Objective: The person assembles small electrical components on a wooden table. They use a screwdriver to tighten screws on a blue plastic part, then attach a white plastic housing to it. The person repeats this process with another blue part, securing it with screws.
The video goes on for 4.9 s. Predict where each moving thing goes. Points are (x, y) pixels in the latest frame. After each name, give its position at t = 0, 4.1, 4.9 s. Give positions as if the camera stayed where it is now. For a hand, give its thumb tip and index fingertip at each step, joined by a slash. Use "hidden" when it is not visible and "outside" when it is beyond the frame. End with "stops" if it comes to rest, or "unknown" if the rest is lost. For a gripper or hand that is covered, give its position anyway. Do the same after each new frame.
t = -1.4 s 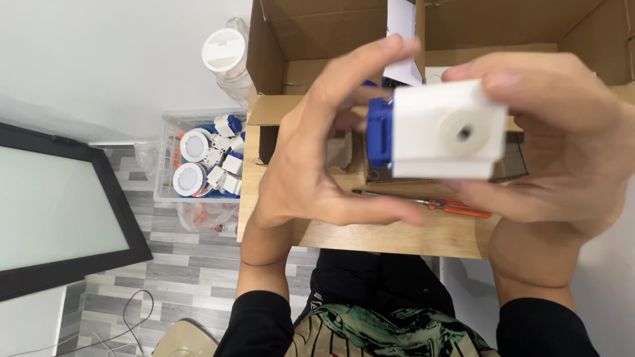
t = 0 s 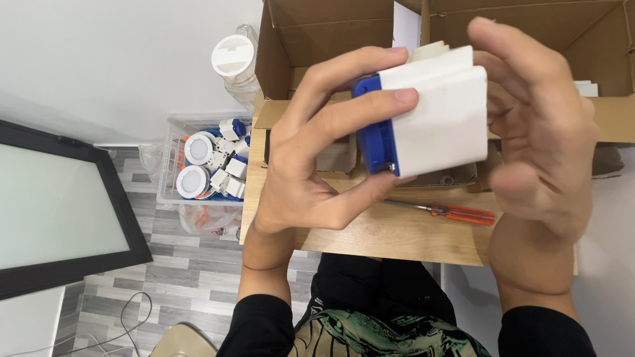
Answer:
blue socket cover with black terminal core: hidden (318, 76) (381, 245)
left hand: (400, 160)/(402, 97) (335, 66)/(336, 52) (383, 263)/(377, 253)

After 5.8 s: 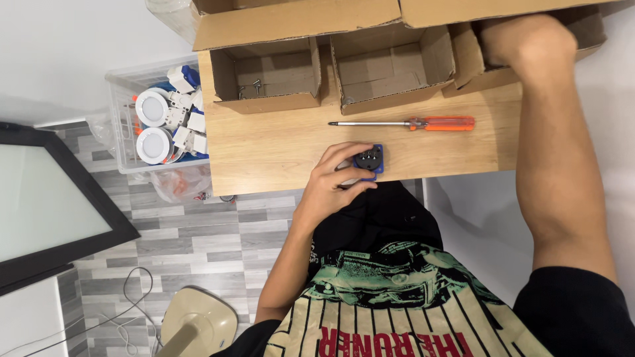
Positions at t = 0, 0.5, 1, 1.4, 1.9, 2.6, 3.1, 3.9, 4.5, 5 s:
black rubber gasket: hidden (516, 55) (394, 153) (375, 162) (371, 159) (368, 157) (369, 159) (369, 163) stops
left hand: (377, 184)/(374, 178) (377, 186)/(360, 185) (360, 173)/(353, 151) (358, 168)/(367, 164) (358, 163)/(364, 164) (360, 165)/(363, 164) (361, 167)/(363, 164) (357, 173)/(362, 176) (376, 182)/(363, 148) (374, 184)/(363, 149)
right hand: (495, 40)/(489, 39) (539, 52)/(541, 50) (401, 151)/(410, 142) (390, 147)/(394, 142) (383, 168)/(384, 159) (384, 159)/(378, 159) (378, 163)/(376, 161) (385, 167)/(377, 171) (394, 152)/(385, 142) (384, 156)/(377, 150)

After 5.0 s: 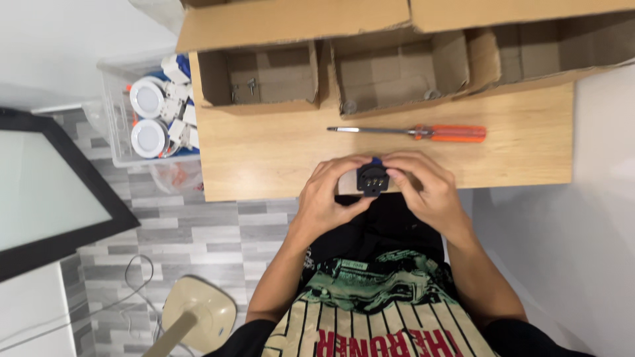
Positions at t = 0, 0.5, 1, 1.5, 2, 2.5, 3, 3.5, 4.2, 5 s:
blue socket cover with black terminal core: (372, 178) (370, 181) (367, 181) (365, 177) (349, 181) (319, 189) (305, 178) (306, 174) (319, 171) (371, 172)
black rubber gasket: (372, 179) (370, 183) (368, 181) (366, 178) (353, 181) (320, 189) (308, 177) (309, 174) (321, 170) hidden
white plastic housing: hidden outside outside outside outside (372, 155) (363, 168) (364, 172) (373, 167) (383, 173)
left hand: (376, 196)/(365, 161) (374, 197)/(365, 164) (373, 198)/(360, 166) (370, 195)/(356, 164) (356, 199)/(346, 163) (323, 214)/(302, 160) (287, 195)/(298, 157) (303, 195)/(297, 150) (321, 195)/(301, 152) (375, 196)/(373, 156)
right hand: (388, 168)/(381, 162) (386, 168)/(378, 164) outside outside outside (373, 181)/(367, 168) (368, 188)/(345, 191) (357, 193)/(367, 160) (358, 191)/(382, 144) (364, 194)/(374, 138)

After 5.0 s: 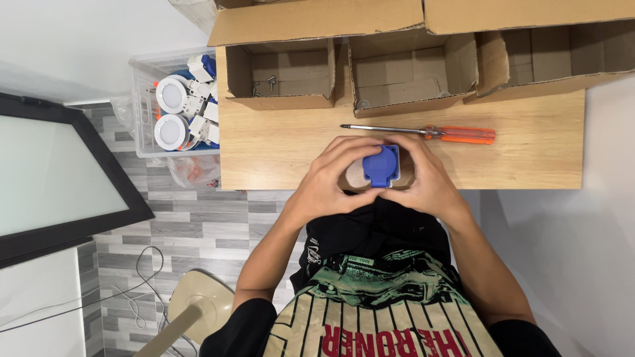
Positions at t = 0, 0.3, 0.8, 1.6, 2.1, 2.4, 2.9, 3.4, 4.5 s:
white plastic housing: (393, 169) (393, 168) (393, 165) (392, 172) (377, 168) stops
small open cardboard box: (413, 73) (413, 73) (413, 73) (413, 73) (413, 73) (413, 73) (413, 73) (426, 74) (447, 76)
right hand: (374, 190)/(386, 135) (372, 189)/(386, 137) (371, 185)/(386, 133) (380, 185)/(377, 142) (396, 113)/(382, 99) (370, 86)/(373, 101) (398, 92)/(405, 49) (435, 78)/(439, 81) (436, 85)/(439, 78)

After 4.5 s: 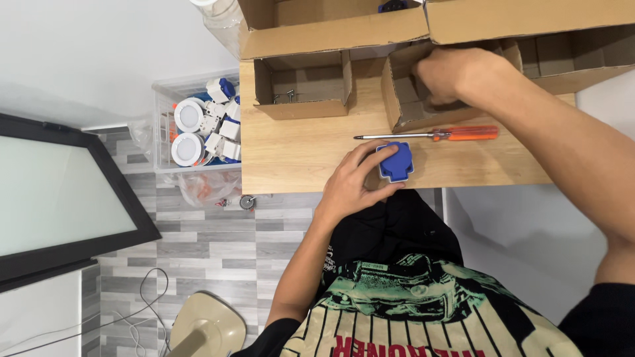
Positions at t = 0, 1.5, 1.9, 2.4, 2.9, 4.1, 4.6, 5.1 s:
blue socket cover with black terminal core: (395, 162) (390, 174) (390, 181) (389, 187) (392, 192) (386, 177) (387, 170) (388, 156)
white plastic housing: (389, 167) (387, 175) (390, 179) (390, 184) (393, 187) (386, 174) (381, 171) (376, 159)
small whitish threaded cable gland: hidden (424, 183) (412, 190) (409, 195) hidden hidden hidden hidden
orange-handled screwdriver: (433, 135) (433, 135) (433, 135) (433, 135) (433, 135) (433, 135) (467, 144) (370, 90)
small open cardboard box: (446, 86) (423, 81) stops
left hand: (400, 183)/(394, 148) (399, 192)/(392, 162) (403, 199)/(388, 168) (403, 201)/(388, 175) (404, 205)/(392, 180) (403, 198)/(381, 166) (401, 192)/(381, 159) (401, 177)/(382, 144)
right hand: (437, 96)/(439, 90) (422, 187)/(427, 174) (412, 191)/(414, 184) (408, 194)/(411, 190) (410, 199)/(412, 197) (454, 152)/(465, 136) (520, 155)/(529, 138) (429, 118)/(441, 107)

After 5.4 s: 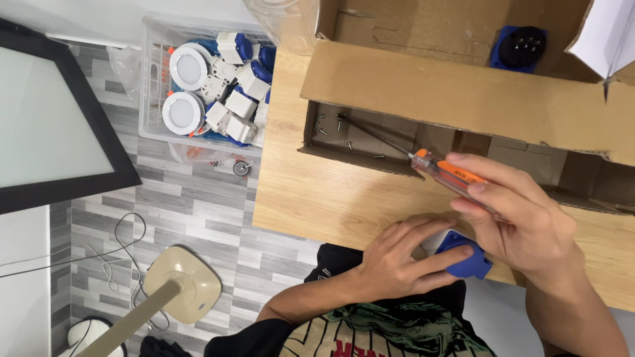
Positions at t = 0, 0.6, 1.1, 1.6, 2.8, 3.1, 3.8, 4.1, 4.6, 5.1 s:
blue socket cover with black terminal core: (463, 256) (465, 257) (465, 269) (465, 269) (465, 269) (470, 286) (462, 258) stops
white plastic housing: (440, 244) (444, 244) (448, 253) (448, 253) (448, 253) (455, 274) (451, 258) stops
orange-handled screwdriver: (422, 161) (495, 189) (569, 308) (545, 326) (554, 334) outside outside outside outside outside
small metal screw: (339, 121) (360, 116) (409, 216) (394, 248) (397, 261) (453, 257) (522, 314) (512, 297) (517, 305) (504, 286)
left hand: (464, 268)/(469, 248) (467, 276)/(465, 250) (398, 273)/(390, 240) (404, 281)/(415, 280) (409, 289)/(408, 282) (450, 342)/(448, 283) (483, 290)/(477, 268) stops
right hand: (460, 202)/(470, 190) (549, 235)/(574, 221) outside outside outside outside outside outside outside outside

